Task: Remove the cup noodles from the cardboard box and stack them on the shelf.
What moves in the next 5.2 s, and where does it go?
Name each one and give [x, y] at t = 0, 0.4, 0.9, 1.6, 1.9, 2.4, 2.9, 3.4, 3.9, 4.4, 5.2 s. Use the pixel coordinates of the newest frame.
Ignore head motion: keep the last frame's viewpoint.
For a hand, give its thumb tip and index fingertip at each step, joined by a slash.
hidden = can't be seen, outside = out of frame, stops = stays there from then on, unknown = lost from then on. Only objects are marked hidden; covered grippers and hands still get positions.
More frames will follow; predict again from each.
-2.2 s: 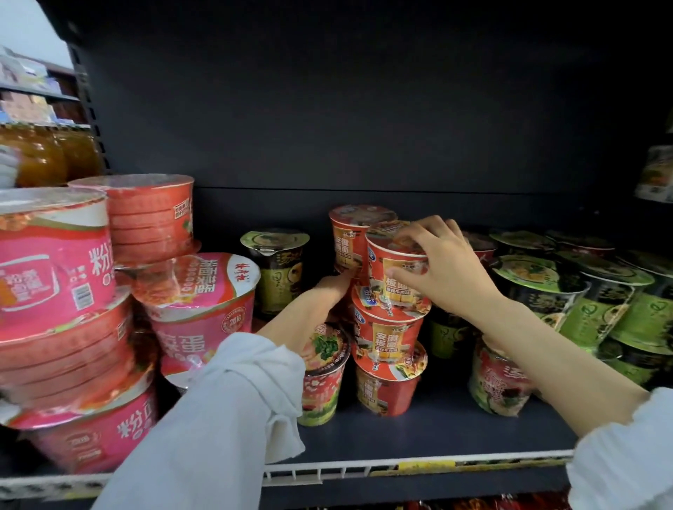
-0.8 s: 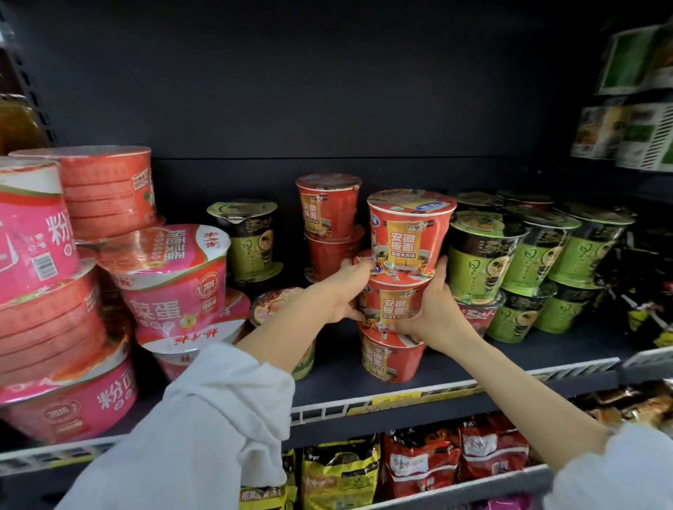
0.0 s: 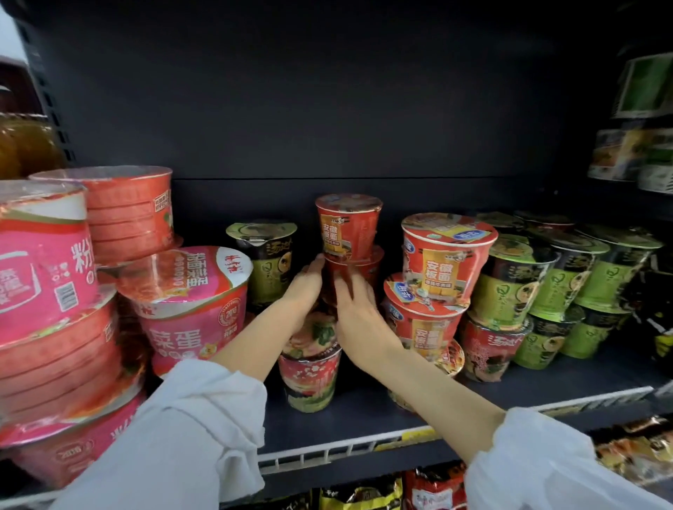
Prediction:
red noodle cup with yellow label: [348, 226] [350, 224] [347, 225] [369, 222] [374, 223] [383, 226] [382, 225] [379, 225] [381, 225] [379, 215] [383, 227]
red noodle cup with yellow label: [354, 273] [368, 263] [360, 279] [374, 274] [376, 276] [378, 277] [377, 279] [378, 282] [378, 281] [377, 273] [378, 286]
left hand: [323, 252]/[323, 265] [326, 233]/[340, 262] [338, 229]/[328, 224] [357, 243]/[354, 253] [369, 252]/[353, 250] [380, 280]/[361, 257] [388, 267]/[362, 246] [396, 264]/[349, 240] [398, 266]/[350, 240] [395, 252]/[360, 237] [402, 263]/[358, 245]
right hand: [341, 317]/[338, 268] [348, 286]/[336, 254] [369, 234]/[354, 199] [370, 208]/[360, 202] [368, 211]/[363, 201] [383, 215]/[379, 206] [378, 213]/[377, 208] [371, 214]/[374, 202] [373, 206]/[376, 202] [367, 203]/[374, 194] [373, 212]/[378, 200]

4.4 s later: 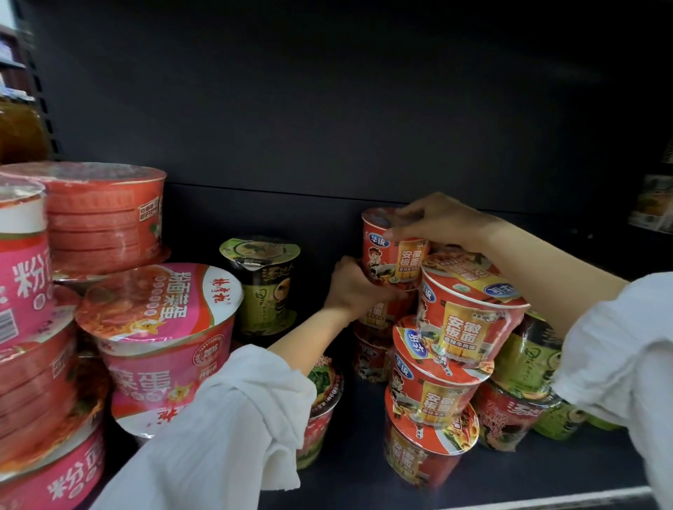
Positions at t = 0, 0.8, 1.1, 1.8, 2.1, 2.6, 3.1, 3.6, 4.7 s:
red noodle cup with yellow label: [470, 309] [470, 309] [470, 309] [470, 309] [470, 309] [529, 351] [532, 332] [525, 337] [497, 320]
red noodle cup with yellow label: [437, 381] [437, 381] [437, 381] [437, 381] [437, 381] [460, 405] [486, 393] [486, 396] [477, 391]
red noodle cup with yellow label: [426, 449] [426, 449] [426, 449] [426, 449] [426, 449] [426, 449] [426, 449] [426, 449] [455, 454]
red noodle cup with yellow label: [394, 248] [397, 261] [398, 261] [395, 259] [398, 260] [434, 271] stops
red noodle cup with yellow label: [385, 309] [384, 323] [384, 324] [379, 320] [384, 318] [389, 313] stops
left hand: [408, 291]/[369, 266] [414, 303]/[366, 274] [423, 307]/[376, 276] [405, 301]/[388, 279] [395, 284]/[362, 259] [416, 331]/[394, 336] [437, 325]/[414, 342] [462, 409]/[417, 335] [468, 403]/[412, 341]
right hand: [383, 235]/[391, 223] [389, 245]/[395, 230] [390, 246]/[394, 237] [383, 245]/[397, 243] [403, 232]/[408, 224] [444, 295]/[446, 258] [487, 294]/[466, 254] [475, 300]/[486, 247] [452, 437]/[466, 398]

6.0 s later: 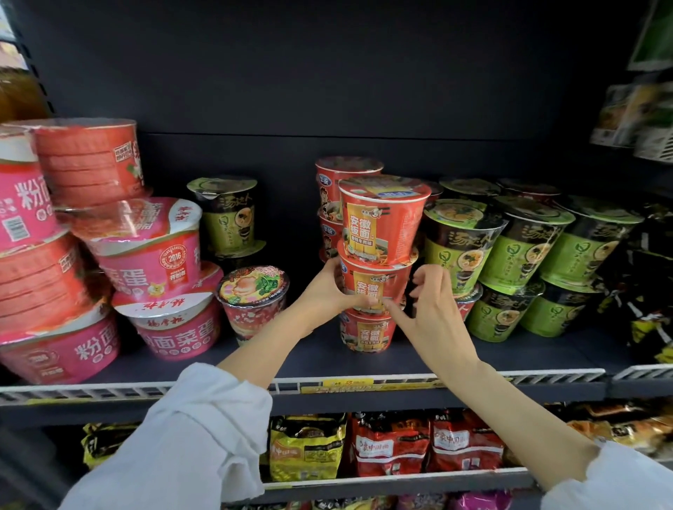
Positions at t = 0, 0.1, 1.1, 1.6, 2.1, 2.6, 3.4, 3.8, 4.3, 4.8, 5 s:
green and black noodle cup: [225, 215] [225, 215] [225, 215] [225, 215] [225, 215] [225, 215] [245, 207] [250, 207] [267, 212] [277, 213] [285, 213]
green and black noodle cup: [238, 257] [238, 257] [238, 257] [238, 257] [238, 257] [238, 257] [256, 255] [260, 254] [276, 259] [290, 263] [293, 262]
left hand: [375, 301]/[352, 262] [352, 289]/[344, 260] [347, 214]/[343, 225] [341, 225]/[349, 234] [341, 239]/[354, 250] [228, 270]/[217, 249] [246, 239]/[235, 231] [236, 238]/[234, 237] unknown
right hand: [385, 299]/[412, 278] [381, 290]/[417, 250] [388, 283]/[408, 249] [377, 283]/[414, 238] [384, 286]/[397, 255] [269, 269]/[272, 239] [257, 258]/[263, 237] [228, 216]/[282, 168] [254, 208]/[284, 180] [279, 204]/[282, 189] [268, 212]/[284, 174]

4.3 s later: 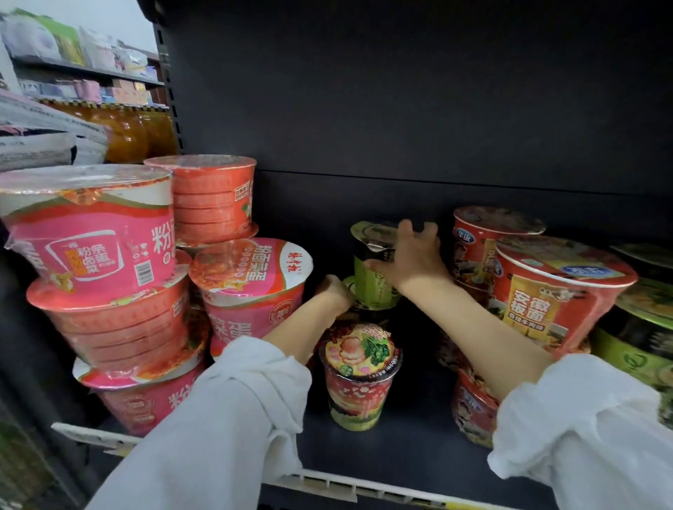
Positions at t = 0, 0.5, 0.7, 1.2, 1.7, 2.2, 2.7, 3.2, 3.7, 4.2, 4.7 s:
green and black noodle cup: [377, 265] [391, 268] [400, 268] [401, 267] [402, 266] [411, 261] stops
green and black noodle cup: [373, 313] [387, 319] [391, 318] [398, 327] [399, 327] [396, 324] stops
pink and green noodle cup: [360, 376] [360, 376] [360, 376] [360, 376] [360, 376] [359, 380] [390, 391] [423, 390] [425, 377] stops
large pink noodle bowl: [252, 289] [252, 289] [252, 289] [252, 289] [252, 289] [252, 289] [252, 289] [252, 289] [252, 289] [260, 294] [297, 272]
large pink noodle bowl: [219, 352] [219, 352] [219, 352] [219, 352] [219, 352] [219, 352] [219, 352] [219, 352] [219, 352] [273, 382] [299, 349]
right hand: [366, 259]/[399, 229] [396, 259]/[399, 241] [383, 267]/[400, 223] [379, 252]/[416, 218] [418, 259]/[409, 227] [371, 338]/[370, 295] [385, 401]/[391, 353] [412, 381]/[401, 351] [365, 376]/[358, 332] [264, 380]/[273, 331] [331, 331]/[329, 322]

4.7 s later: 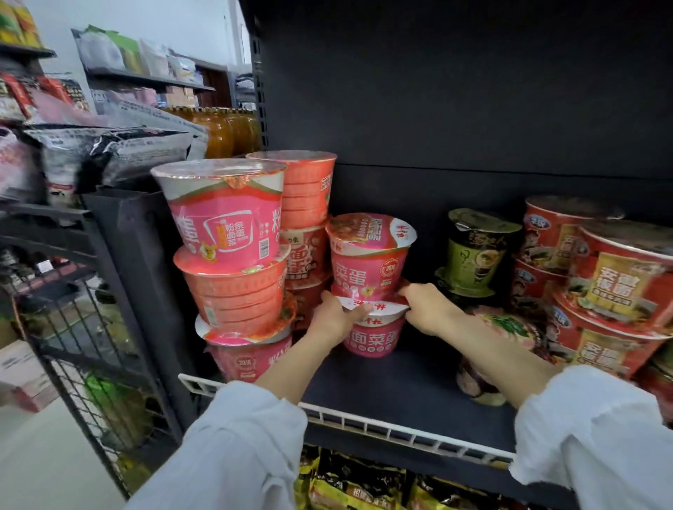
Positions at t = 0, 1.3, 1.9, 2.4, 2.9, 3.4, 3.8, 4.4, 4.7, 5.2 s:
large pink noodle bowl: [369, 256] [399, 255] [398, 254] [411, 252] stops
large pink noodle bowl: [371, 325] [393, 316] [394, 315] [383, 321] stops
large pink noodle bowl: [224, 216] [224, 216] [224, 216] [224, 216] [224, 216] [234, 214] [269, 218] [372, 222] [388, 225] [409, 224]
large orange noodle bowl: [237, 295] [237, 295] [237, 295] [237, 295] [237, 295] [241, 293] [271, 299] [363, 306] [379, 312] [403, 314]
large pink noodle bowl: [248, 352] [248, 352] [248, 352] [248, 352] [253, 353] [257, 353] [282, 359] [361, 370] [375, 375] [396, 380]
left hand: [371, 302]/[337, 292] [398, 293]/[363, 269] [386, 297]/[365, 278] [348, 298]/[351, 283] [231, 336]/[206, 331] [243, 335]/[213, 308] [270, 344]/[238, 305] [349, 352]/[321, 306] [349, 349]/[340, 330] [354, 330]/[347, 319]
right hand: [404, 309]/[398, 302] [416, 242]/[395, 232] [406, 250]/[395, 226] [369, 284]/[358, 262] [250, 342]/[276, 287] [270, 333]/[274, 309] [304, 332]/[306, 318] [404, 352]/[405, 349] [416, 368]/[412, 347] [425, 373]/[422, 351]

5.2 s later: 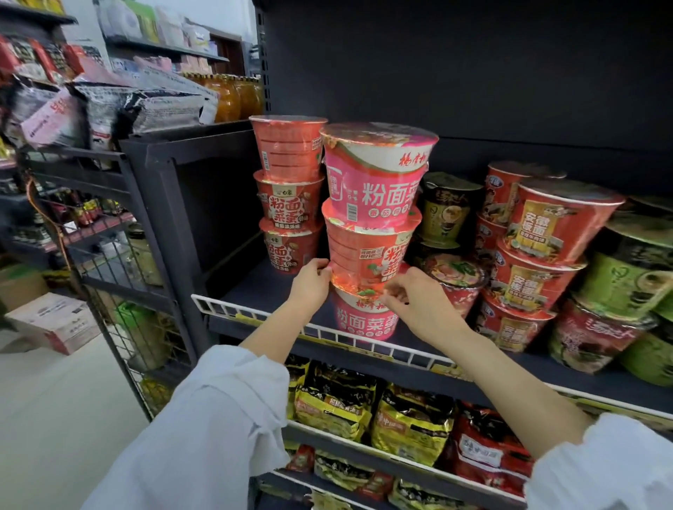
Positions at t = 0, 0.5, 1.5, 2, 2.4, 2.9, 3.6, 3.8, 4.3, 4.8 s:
large pink noodle bowl: [376, 176] [377, 179] [386, 178] [383, 176] [387, 166] [388, 157] stops
large orange noodle bowl: [369, 250] [372, 253] [377, 253] [379, 238] stops
large orange noodle bowl: [289, 200] [289, 200] [289, 200] [289, 200] [289, 200] [289, 200] [289, 200] [274, 194] [281, 198] [280, 199]
large orange noodle bowl: [290, 246] [290, 246] [290, 246] [290, 246] [290, 246] [290, 246] [290, 246] [290, 246] [272, 236] [274, 240]
left hand: [331, 264]/[327, 258] [378, 252]/[332, 214] [341, 202]/[347, 200] [369, 193]/[343, 162] [377, 180]/[348, 153] [376, 159]/[354, 139] [259, 178]/[241, 163] [267, 190]/[240, 175] [277, 178]/[265, 176] [258, 180]/[280, 199]
right hand: [380, 292]/[381, 278] [399, 263]/[409, 229] [399, 236]/[420, 239] [390, 198]/[425, 160] [397, 183]/[429, 147] [404, 162]/[441, 117] [291, 151]/[298, 129] [280, 174]/[297, 171] [298, 188]/[313, 171] [292, 194]/[311, 173]

